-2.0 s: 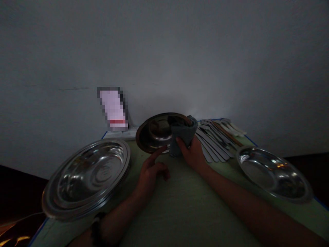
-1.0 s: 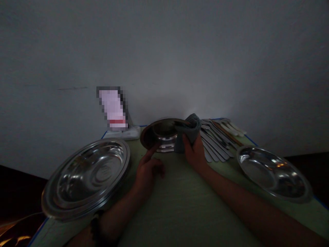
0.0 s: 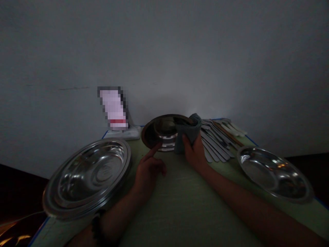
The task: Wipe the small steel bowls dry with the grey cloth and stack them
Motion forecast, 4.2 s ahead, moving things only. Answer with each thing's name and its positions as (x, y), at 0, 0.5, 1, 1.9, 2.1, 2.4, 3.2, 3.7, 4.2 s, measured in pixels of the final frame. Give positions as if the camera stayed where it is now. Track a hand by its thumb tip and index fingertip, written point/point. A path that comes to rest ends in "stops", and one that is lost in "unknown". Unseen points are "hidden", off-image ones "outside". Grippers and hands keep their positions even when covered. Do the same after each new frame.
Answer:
small steel bowl: (166, 133) (168, 135) (166, 133) (171, 131) (171, 133) (172, 137) (145, 98) (169, 130) (154, 102)
grey cloth: (187, 132) (189, 132) (187, 132) (187, 134) (189, 116) (191, 112) (168, 115) (184, 106) (173, 118)
left hand: (160, 161)/(164, 145) (163, 163)/(167, 146) (162, 162)/(169, 148) (161, 161)/(156, 159) (161, 148)/(144, 133) (169, 106)/(173, 105) (133, 99)/(113, 79) (162, 110)/(169, 108) (140, 84)/(137, 64)
right hand: (184, 135)/(186, 130) (187, 134)/(187, 129) (185, 135)/(186, 128) (185, 133)/(186, 129) (189, 121)/(191, 116) (191, 115)/(195, 113) (162, 110)/(161, 118) (181, 109)/(186, 108) (169, 115)/(169, 125)

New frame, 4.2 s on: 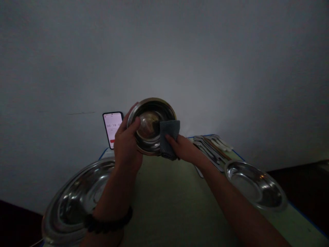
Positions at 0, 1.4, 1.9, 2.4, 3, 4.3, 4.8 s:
small steel bowl: (152, 126) (178, 142) (168, 136) (183, 141) (170, 143) (159, 143) (166, 119)
grey cloth: (169, 137) (169, 137) (159, 147) (179, 128) (171, 147) (172, 137) (178, 133)
left hand: (141, 117)/(139, 102) (159, 124)/(177, 129) (148, 122)/(159, 128) (163, 126)/(171, 128) (161, 129)/(164, 126) (151, 139)/(156, 120) (164, 131)/(149, 105)
right hand: (165, 136)/(165, 144) (163, 136)/(168, 127) (159, 159)/(155, 153) (170, 133)/(173, 129) (171, 154)/(168, 152) (175, 134)/(179, 137) (177, 131)/(175, 137)

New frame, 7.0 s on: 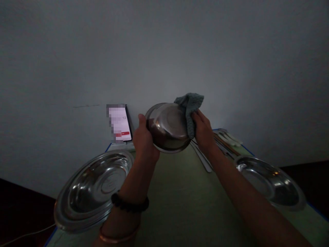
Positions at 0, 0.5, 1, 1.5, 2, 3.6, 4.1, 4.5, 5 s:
small steel bowl: (169, 127) (172, 130) (174, 132) (186, 137) (182, 138) (169, 145) (165, 119) (169, 127) (163, 117)
grey cloth: (190, 108) (170, 118) (193, 106) (204, 104) (191, 112) (188, 108) (210, 90) (223, 78) (229, 83)
left hand: (142, 114)/(153, 116) (155, 123)/(161, 111) (155, 123)/(164, 120) (164, 119)/(171, 131) (158, 114)/(163, 129) (157, 110)/(156, 127) (134, 102)/(141, 108) (133, 99)/(142, 109) (131, 106)/(136, 111)
right hand: (192, 111)/(183, 109) (165, 134)/(163, 111) (193, 108)/(184, 110) (205, 104)/(198, 112) (193, 111)/(188, 114) (185, 110)/(176, 121) (201, 97)/(186, 110) (202, 93)/(188, 110) (205, 94)/(187, 106)

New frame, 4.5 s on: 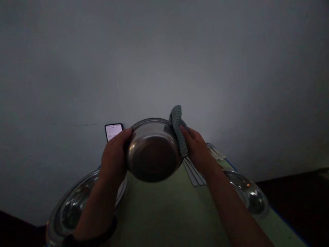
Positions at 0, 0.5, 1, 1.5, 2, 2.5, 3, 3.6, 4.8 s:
small steel bowl: (155, 150) (151, 142) (159, 164) (149, 142) (153, 152) (144, 144) (132, 146) (169, 165) (178, 175)
grey cloth: (178, 128) (180, 130) (173, 139) (176, 133) (161, 144) (165, 146) (176, 182) (181, 183) (181, 183)
small steel bowl: (247, 193) (247, 193) (247, 193) (247, 193) (247, 193) (247, 193) (247, 193) (240, 192) (188, 170)
left hand: (129, 129)/(135, 137) (127, 133)/(131, 137) (143, 137)/(145, 143) (126, 131)/(130, 133) (138, 132)/(150, 140) (133, 149)/(129, 130) (124, 144)/(121, 127) (166, 148)/(166, 141) (170, 144)/(176, 151)
right hand: (177, 125)/(170, 135) (180, 125)/(170, 132) (174, 132)/(168, 139) (176, 128)/(168, 136) (165, 141)/(168, 147) (169, 144)/(167, 144) (174, 168)/(174, 163) (215, 164)/(215, 159) (195, 153)/(194, 151)

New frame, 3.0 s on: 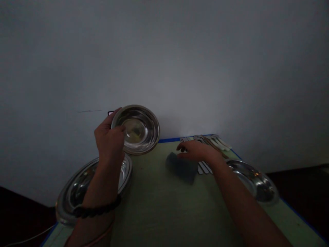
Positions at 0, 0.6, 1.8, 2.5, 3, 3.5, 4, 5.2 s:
small steel bowl: (136, 130) (175, 151) (185, 160) (251, 188) (272, 199) (266, 197) hidden hidden
grey cloth: (181, 168) (187, 168) (187, 168) (187, 168) (187, 168) (187, 168) (180, 174) (188, 187)
small steel bowl: (252, 182) (249, 179) (198, 156) (255, 182) (278, 193) stops
small steel bowl: (87, 188) (87, 188) (87, 188) (87, 188) (87, 188) (87, 188) (89, 184) (155, 157)
left hand: (128, 128)/(124, 110) (171, 134)/(171, 127) (176, 130)/(182, 138) (192, 143)/(193, 146) (193, 147)/(194, 149) (191, 148)/(191, 150) (138, 156)/(131, 166) (156, 164)/(159, 165)
right hand: (178, 155)/(178, 150) (222, 153)/(221, 148) (202, 140)/(201, 138) (242, 166)/(238, 162) (269, 177)/(267, 176) (232, 159)/(227, 151) (172, 164)/(172, 160) (185, 174)/(184, 163)

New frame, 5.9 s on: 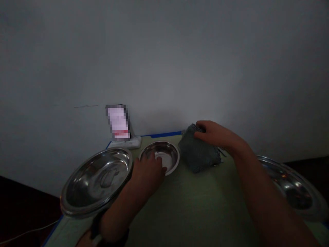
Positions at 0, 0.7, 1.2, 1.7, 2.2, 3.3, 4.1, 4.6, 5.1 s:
grey cloth: (198, 150) (187, 131) (166, 132) (165, 129) (193, 116) (174, 142) (176, 140) (177, 140) (172, 139)
small steel bowl: (160, 158) (164, 167) (164, 167) (164, 167) (164, 164) (165, 153) (165, 150) stops
left hand: (164, 167)/(160, 163) (181, 158)/(170, 133) (159, 131)/(157, 122) (151, 133)/(153, 117) (160, 159)/(162, 144) (164, 160)/(154, 148) (162, 158)/(160, 152) (163, 159)/(160, 153) unknown
right hand: (194, 134)/(196, 135) (185, 114)/(182, 114) (174, 130)/(173, 130) (175, 127)/(172, 128) (189, 114)/(196, 106) (175, 142)/(177, 140) unknown

